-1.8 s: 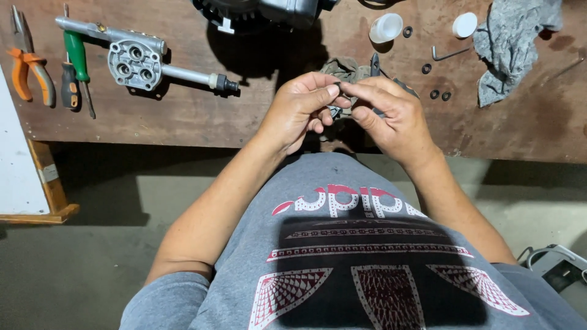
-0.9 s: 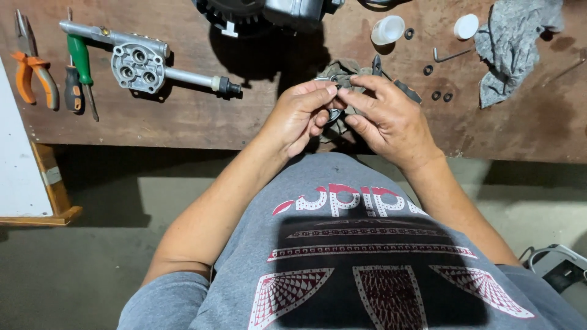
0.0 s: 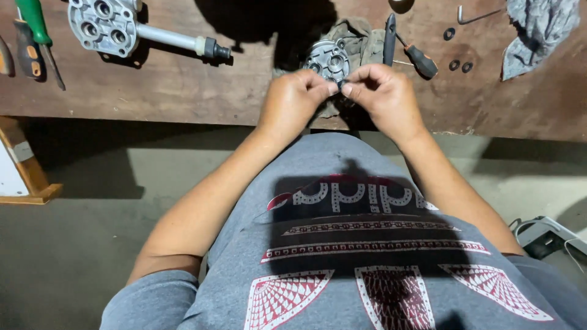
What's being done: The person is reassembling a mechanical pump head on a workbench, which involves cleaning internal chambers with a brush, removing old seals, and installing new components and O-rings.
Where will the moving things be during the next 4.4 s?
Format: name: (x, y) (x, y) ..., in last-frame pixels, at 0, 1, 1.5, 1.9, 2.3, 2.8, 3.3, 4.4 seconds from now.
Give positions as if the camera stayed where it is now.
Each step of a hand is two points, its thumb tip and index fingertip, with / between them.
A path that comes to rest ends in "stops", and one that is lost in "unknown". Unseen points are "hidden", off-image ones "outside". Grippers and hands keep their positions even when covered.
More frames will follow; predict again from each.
small black rubber seal: (341, 85) (334, 60) stops
left hand: (333, 87)/(329, 88) (318, 63)/(296, 79) (326, 63)/(301, 78) (327, 63)/(303, 79) (326, 62)/(318, 49) (325, 68)/(311, 79) (328, 65)/(312, 80) (329, 68)/(313, 49)
right hand: (342, 87)/(347, 80) (340, 63)/(339, 59) (340, 64)/(342, 45) (337, 61)/(337, 53) (339, 64)/(336, 52) (333, 61)/(334, 50) (333, 63)/(335, 49) (333, 64)/(334, 55)

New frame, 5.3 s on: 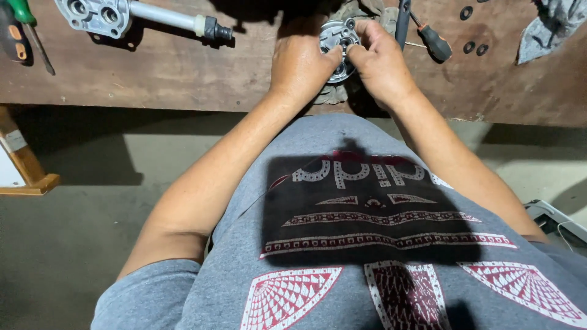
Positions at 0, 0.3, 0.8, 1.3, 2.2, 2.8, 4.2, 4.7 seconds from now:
small black and orange screwdriver: (432, 39) (432, 39) (432, 39) (432, 39) (434, 32) (431, 39) (353, 68) (350, 69)
left hand: (340, 47)/(326, 57) (339, 47)/(327, 55) (341, 47)/(320, 66) (311, 53)/(298, 19) (288, 68)/(269, 56) (287, 63)/(281, 52) (348, 72)/(341, 18) (347, 72)/(341, 19)
right hand: (352, 49)/(341, 32) (352, 49)/(344, 30) (348, 52)/(348, 21) (386, 62)/(388, 31) (419, 45)/(435, 25) (430, 47)/(432, 31) (342, 82)/(345, 93) (340, 83)/(339, 95)

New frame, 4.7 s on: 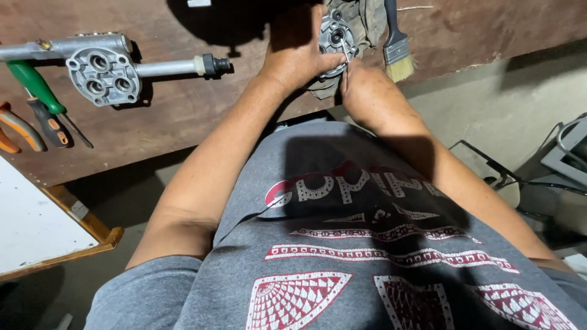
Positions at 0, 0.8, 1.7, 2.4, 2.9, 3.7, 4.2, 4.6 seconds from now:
small black and orange screwdriver: (348, 59) (352, 61) (346, 51) (395, 14) (413, 3) stops
left hand: (345, 59)/(324, 10) (339, 50)/(325, 8) (335, 44)/(324, 9) (335, 42)/(318, 2) (304, 46)/(290, 60) (312, 60)/(299, 57) (317, 60)/(301, 48) (319, 60)/(305, 54)
right hand: (342, 75)/(343, 85) (348, 71)/(354, 82) (346, 62)/(354, 69) (393, 15)/(407, 7) (356, 54)/(359, 37) (325, 50)/(336, 14) (326, 47)/(344, 18) (336, 53)/(341, 16)

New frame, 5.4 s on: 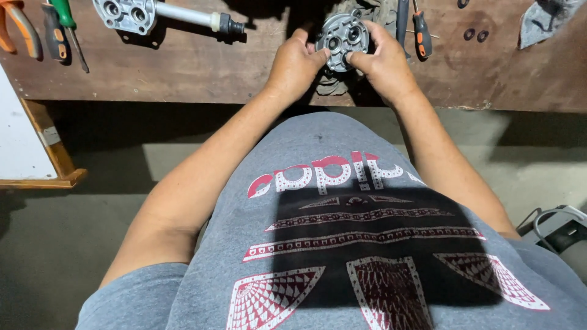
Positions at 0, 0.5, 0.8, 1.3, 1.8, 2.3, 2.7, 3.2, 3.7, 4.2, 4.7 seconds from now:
round aluminium pump housing: (343, 42) (344, 46) (349, 51) (353, 43) (361, 47) (371, 54) (374, 54) (336, 56) (283, 84) (245, 58) (199, 37)
small black rubber seal: (355, 34) (359, 39) hidden hidden hidden hidden hidden hidden (294, 72) (257, 48) (212, 27)
piston with black spring: hidden hidden hidden hidden hidden (344, 60) (341, 56) hidden hidden hidden (297, 27)
dark socket-head bolt: hidden hidden hidden hidden hidden hidden hidden hidden (296, 48) (262, 25) (219, 3)
dark socket-head bolt: hidden hidden hidden hidden hidden hidden hidden hidden (247, 71) (208, 40) (165, 6)
dark socket-head bolt: hidden hidden hidden hidden hidden hidden hidden hidden (268, 120) (225, 91) (175, 70)
left hand: (329, 50)/(317, 50) (333, 58)/(326, 47) (328, 64)/(324, 48) (314, 50)/(345, 28) (339, 54)/(345, 34) (334, 44)/(337, 40) (335, 46)/(331, 37) (326, 67)/(330, 54) (258, 89)/(269, 60) (204, 28)/(231, 20) (162, 21)/outside
right hand: (350, 56)/(355, 23) (339, 49)/(362, 28) (348, 55)/(356, 28) (334, 68)/(368, 12) (346, 67)/(379, 13) (360, 71)/(388, 23) (361, 76)/(393, 21) (316, 87)/(363, 17) (298, 83)/(293, 50) (260, 59)/(267, 33) (220, 44)/(228, 16)

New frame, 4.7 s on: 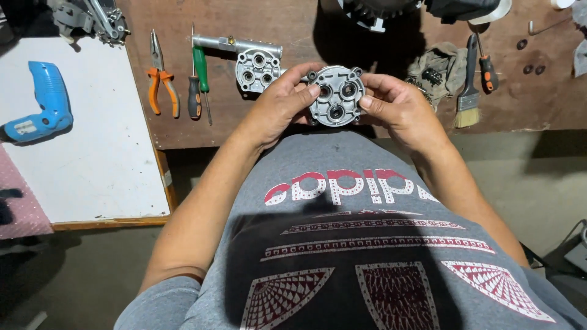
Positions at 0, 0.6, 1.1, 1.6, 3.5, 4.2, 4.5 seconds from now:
round aluminium pump housing: (336, 96) (308, 89) (292, 88) (278, 88) (213, 75) (289, 83) (307, 90)
small black rubber seal: (349, 89) (321, 82) (303, 82) (289, 77) (222, 66) (303, 74) (320, 81)
dark socket-head bolt: (357, 72) (330, 64) (315, 65) (299, 59) hidden hidden hidden
dark socket-head bolt: (312, 76) (283, 66) (267, 67) (252, 68) (183, 57) (263, 61) (281, 70)
dark socket-head bolt: (313, 122) (283, 114) (270, 114) (256, 115) (198, 106) (270, 110) (287, 118)
left hand: (321, 90)/(325, 68) (288, 79)/(298, 56) (274, 78)/(282, 55) (255, 74)/(270, 60) (186, 66)/(197, 41) (255, 74)/(267, 46) (277, 77)/(287, 56)
right hand: (356, 101)/(353, 78) (344, 73)/(336, 57) (315, 70)/(309, 59) (300, 63)/(292, 55) unknown

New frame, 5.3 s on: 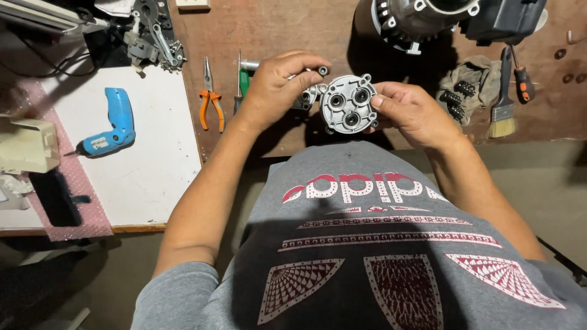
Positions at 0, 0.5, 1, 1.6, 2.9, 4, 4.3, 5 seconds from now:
round aluminium pump housing: (349, 105) (349, 95) (351, 86) (353, 81) (356, 74) (357, 76) (358, 78) (323, 76)
small black rubber seal: (361, 96) (362, 88) (365, 79) (368, 72) (371, 67) (370, 70) (372, 71) (332, 65)
dark socket-head bolt: (329, 130) (327, 118) (327, 108) (329, 103) (325, 86) hidden hidden hidden
right hand: (370, 100)/(357, 102) (369, 91)/(358, 89) (373, 83)/(360, 82) (375, 78)/(357, 75) (380, 74)/(367, 76) (377, 76)/(366, 79) (379, 78)/(365, 80) (350, 100)/(353, 73)

